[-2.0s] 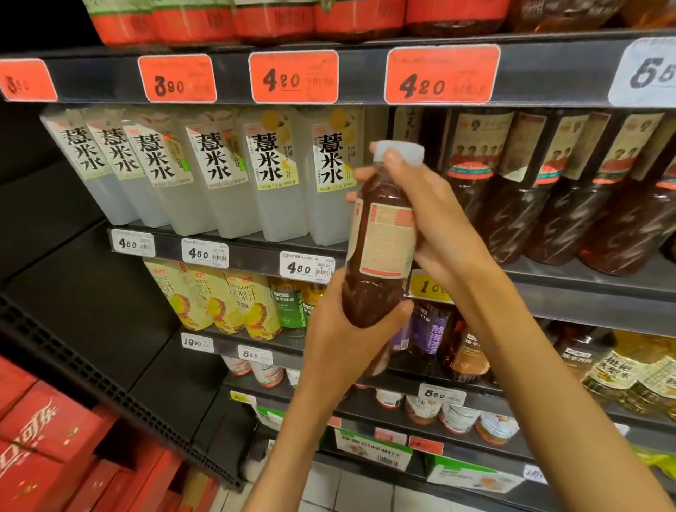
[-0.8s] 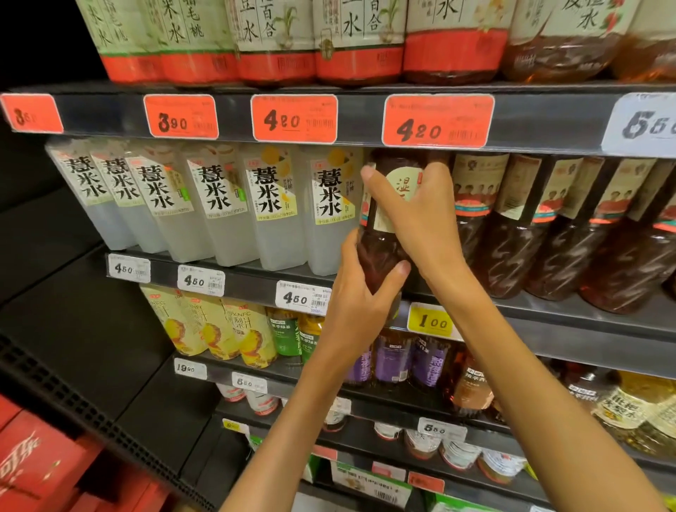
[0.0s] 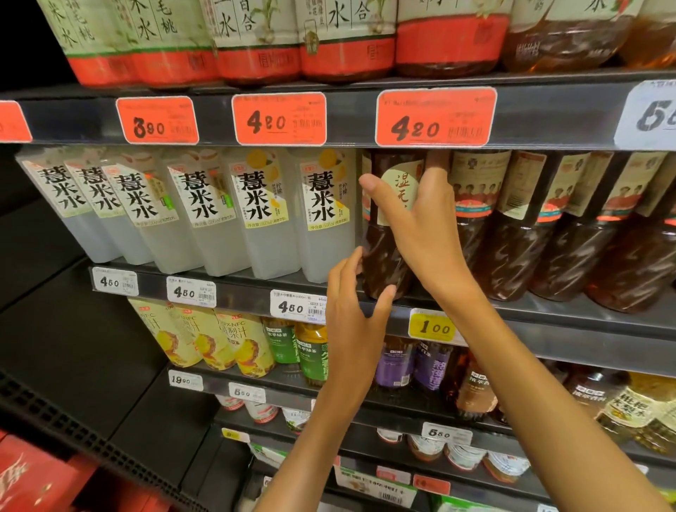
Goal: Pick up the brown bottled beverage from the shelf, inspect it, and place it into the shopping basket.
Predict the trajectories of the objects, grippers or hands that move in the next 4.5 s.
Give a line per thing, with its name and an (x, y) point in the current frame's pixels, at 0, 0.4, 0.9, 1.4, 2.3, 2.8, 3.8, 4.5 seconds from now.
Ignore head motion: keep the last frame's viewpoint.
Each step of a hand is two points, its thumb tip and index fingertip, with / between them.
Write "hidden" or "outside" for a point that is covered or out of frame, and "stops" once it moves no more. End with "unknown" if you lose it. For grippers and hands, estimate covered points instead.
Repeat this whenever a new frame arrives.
brown drink bottle with white cap: (391, 222) (393, 217) (398, 209) stops
brown drink bottle with white cap: (472, 216) (472, 216) (472, 216) (472, 216) (459, 235) (459, 266) (427, 374) (555, 397)
left hand: (389, 286)/(360, 245) (387, 278)/(361, 242) (382, 274)/(366, 238) (420, 268)/(416, 241) (464, 294)/(410, 252) (459, 344)/(424, 287) (398, 379)/(431, 367) (459, 369)/(492, 354)
right hand: (363, 176)/(401, 182) (389, 198)/(420, 185) (397, 207)/(423, 181) (476, 171)/(490, 186) (450, 163)/(488, 186) (465, 175)/(484, 163) (445, 204)/(406, 215) (482, 205)/(436, 241)

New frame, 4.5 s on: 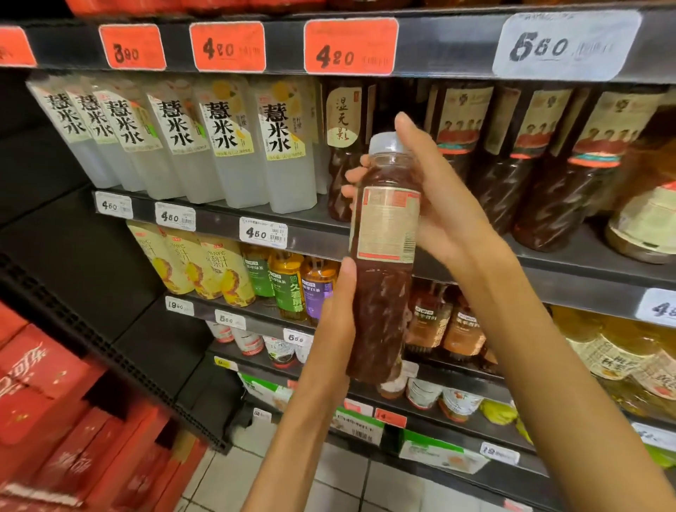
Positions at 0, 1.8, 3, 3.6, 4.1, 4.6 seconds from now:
brown drink bottle with white cap: (383, 257) (368, 251) (371, 238) (361, 238) (366, 241) (369, 246)
left hand: (350, 259)/(398, 265) (376, 244)/(426, 251) (395, 315)/(384, 270) (335, 254)/(398, 289) (337, 244)/(408, 280) (342, 243)/(401, 266)
right hand: (386, 128)/(356, 163) (373, 159)/(362, 177) (386, 147)/(353, 137) (393, 118)/(345, 134) (412, 105)/(351, 132) (397, 103)/(351, 131)

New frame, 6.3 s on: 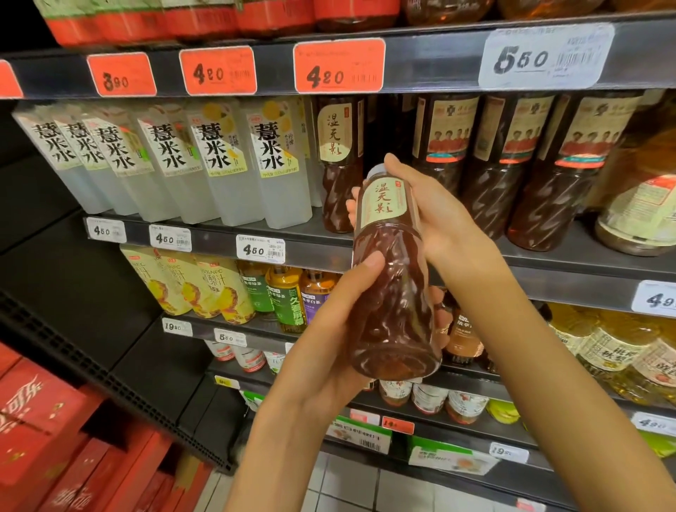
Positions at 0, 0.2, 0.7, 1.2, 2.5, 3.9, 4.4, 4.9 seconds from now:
brown drink bottle with white cap: (391, 264) (391, 250) (382, 233) (382, 247) (394, 254) (389, 267) (408, 245) (392, 252)
left hand: (406, 270)/(431, 282) (404, 276)/(414, 289) (406, 296)/(380, 245) (403, 317)/(378, 251) (354, 255)/(403, 262) (379, 261)/(432, 288) (391, 274)/(401, 262) (409, 299)/(380, 247)
right hand: (379, 158)/(360, 178) (390, 125)/(364, 154) (395, 120)/(356, 120) (397, 144)/(349, 134) (401, 114)/(363, 159) (369, 170)/(364, 183) (395, 150)/(386, 138) (373, 231)/(370, 179)

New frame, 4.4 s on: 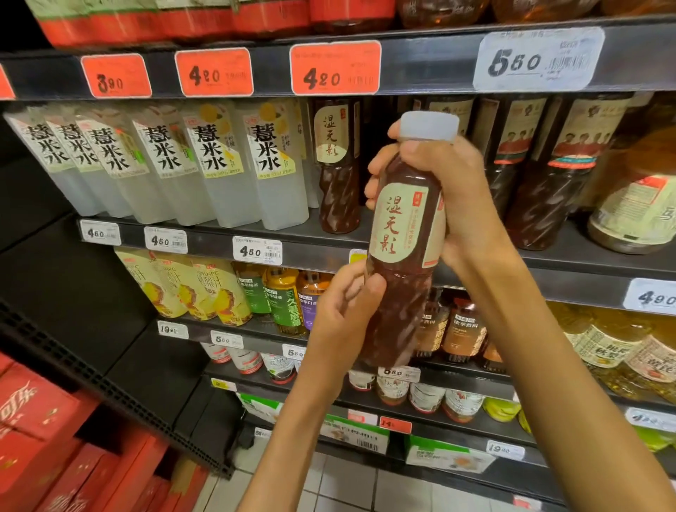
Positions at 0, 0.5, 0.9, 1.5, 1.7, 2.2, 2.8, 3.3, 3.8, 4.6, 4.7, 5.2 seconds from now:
brown drink bottle with white cap: (406, 245) (390, 253) (396, 255) (398, 238) (382, 249) (384, 241) (376, 199) (376, 188) (382, 182) (377, 170) (376, 169) (384, 167)
left hand: (389, 274)/(398, 262) (407, 299)/(377, 247) (412, 322)/(399, 272) (371, 259)/(399, 271) (348, 249)/(420, 286) (408, 283)/(397, 263) (382, 225)/(373, 212) (379, 206)/(368, 190) (379, 206)/(374, 191) (383, 238)/(355, 198) (383, 235)/(357, 196) (389, 229)/(359, 195)
right hand: (392, 152)/(383, 139) (371, 232)/(368, 180) (367, 156)/(361, 169) (396, 112)/(379, 137) (400, 109)/(362, 133) (385, 117)/(364, 139) (374, 107)/(377, 124) (376, 101)/(393, 127) (359, 151)/(395, 128) (364, 135)/(395, 128) (377, 131)/(396, 127) (390, 144)/(413, 141)

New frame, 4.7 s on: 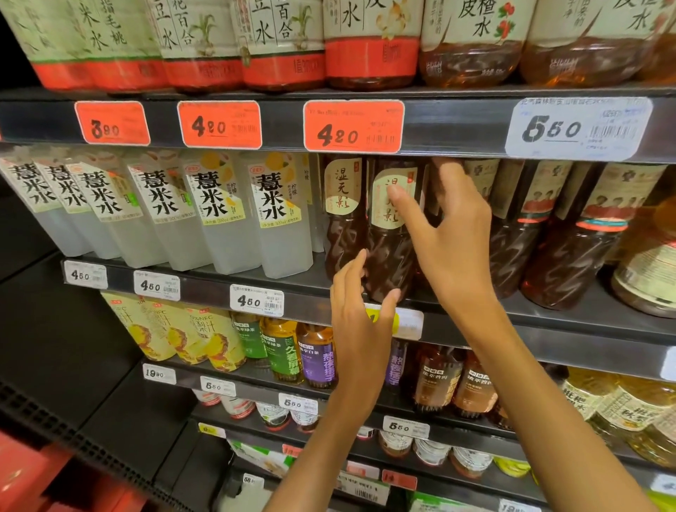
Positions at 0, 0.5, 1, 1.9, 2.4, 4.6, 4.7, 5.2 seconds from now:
brown drink bottle with white cap: (392, 226) (411, 228) stops
brown drink bottle with white cap: (478, 185) (478, 185) (478, 185) (482, 259) (480, 362) (527, 466) (558, 492) (546, 472)
left hand: (395, 291)/(367, 247) (401, 282)/(369, 245) (452, 292)/(423, 249) (484, 319)/(439, 267) (449, 372)/(462, 359) (481, 445)/(460, 378) (526, 475)/(473, 375) (448, 366)/(407, 290)
right hand: (394, 187)/(413, 182) (406, 198)/(430, 195) (458, 180)/(490, 207) (465, 197)/(476, 180) (465, 199)/(424, 201) (479, 204)/(443, 215) (485, 201)/(446, 197) (436, 344)/(449, 245)

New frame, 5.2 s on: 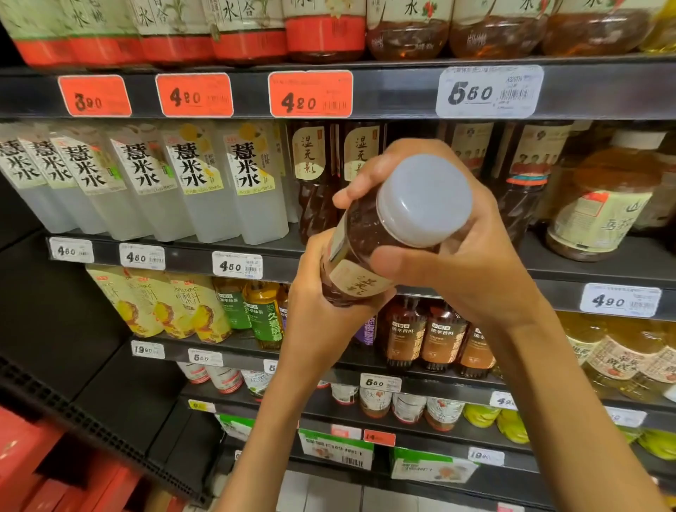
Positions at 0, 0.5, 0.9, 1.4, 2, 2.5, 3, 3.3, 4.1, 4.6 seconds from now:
brown drink bottle with white cap: (380, 243) (395, 252) (389, 262) (390, 264) (392, 267) (406, 276) (408, 285) (403, 268) (387, 260) (394, 269)
left hand: (393, 291)/(358, 229) (401, 302)/(389, 275) (355, 267)/(417, 306) (358, 268)/(436, 314) (362, 259)/(418, 290) (393, 263)/(455, 294) (403, 263)/(461, 280) (420, 293)/(433, 295) (403, 305)/(375, 249) (390, 302)/(398, 285)
right hand: (362, 241)/(367, 165) (380, 168)/(371, 168) (408, 136)/(364, 155) (398, 119)/(350, 156) (400, 120)/(367, 156) (394, 173)/(378, 185) (390, 193)/(376, 207) (395, 165)/(378, 179) (352, 266)/(362, 205) (385, 182)/(370, 176)

